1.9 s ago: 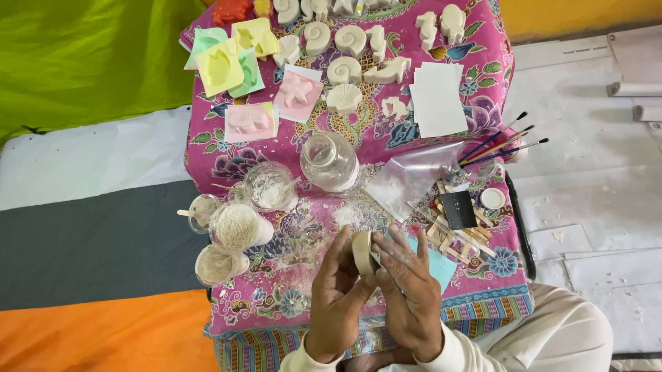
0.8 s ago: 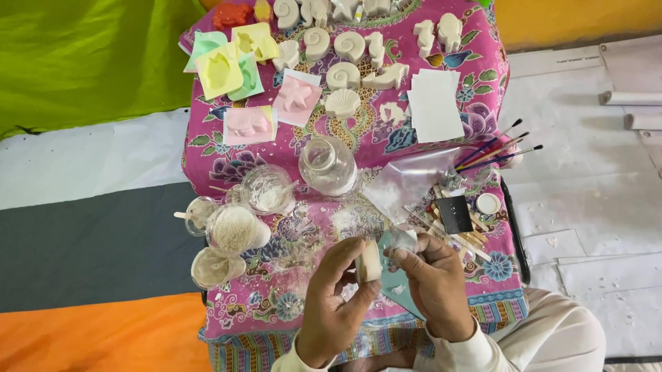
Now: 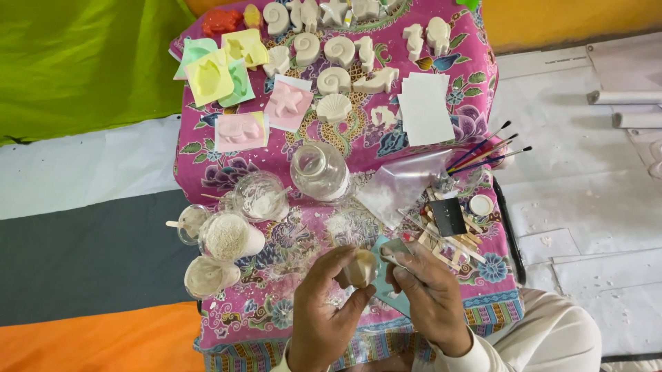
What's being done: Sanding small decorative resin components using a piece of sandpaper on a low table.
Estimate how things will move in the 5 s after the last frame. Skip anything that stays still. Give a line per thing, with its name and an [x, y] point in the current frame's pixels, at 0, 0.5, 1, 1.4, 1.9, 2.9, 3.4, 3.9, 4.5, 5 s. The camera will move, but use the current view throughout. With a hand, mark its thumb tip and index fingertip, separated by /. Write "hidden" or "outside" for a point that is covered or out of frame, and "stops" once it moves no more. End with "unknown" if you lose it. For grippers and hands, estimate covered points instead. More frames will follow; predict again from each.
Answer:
cream turtle-shaped cast piece: [360, 269] [355, 266] [352, 273] [358, 278] [356, 274] [353, 268] [346, 262] [348, 264] [343, 257] [350, 267]
small gray sandpaper piece: [394, 251] [397, 251] [403, 248] [388, 255] [368, 266] [407, 234] [431, 249] [417, 252] [406, 247] [410, 278]
left hand: [375, 290]/[355, 249] [368, 292]/[350, 248] [337, 282]/[339, 237] [351, 279]/[357, 246] [348, 280]/[352, 247] [333, 271]/[347, 236] [332, 274]/[335, 231] [334, 278]/[336, 234] [353, 295]/[336, 230] [369, 305]/[341, 235]
right hand: [397, 273]/[393, 254] [398, 264]/[392, 254] [409, 260]/[400, 239] [368, 286]/[366, 275] [374, 276]/[365, 257] [403, 247]/[404, 219] [425, 271]/[413, 243] [436, 252]/[402, 236] [407, 257]/[399, 249] [396, 277]/[397, 261]

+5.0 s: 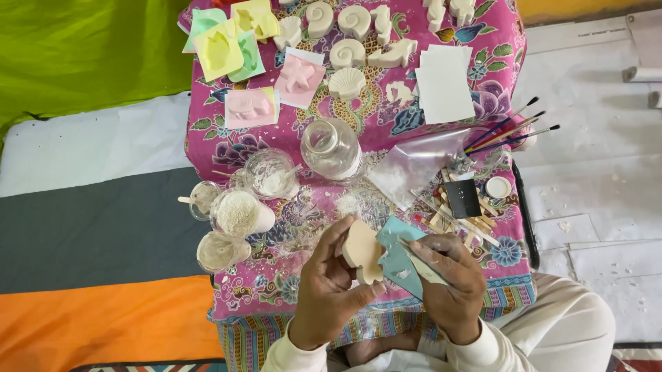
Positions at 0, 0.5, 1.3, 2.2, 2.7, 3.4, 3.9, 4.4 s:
cream turtle-shaped cast piece: [362, 251] [368, 257] [367, 257] [370, 262] [371, 260] [358, 258] stops
small gray sandpaper piece: [424, 263] [410, 251] [403, 269] [406, 266] [410, 257] [452, 235] [427, 254] [399, 252]
left hand: [380, 290]/[353, 218] [383, 301]/[362, 225] [379, 297]/[366, 228] [380, 301]/[369, 231] [381, 301]/[371, 230] [317, 245]/[362, 232] [359, 259]/[371, 236] [371, 272]/[368, 245]
right hand: [409, 263]/[412, 246] [407, 249]/[399, 233] [394, 275]/[387, 259] [403, 273]/[390, 257] [418, 270]/[400, 247] [444, 255]/[429, 219] [425, 257]/[411, 241] [405, 268]/[395, 257]

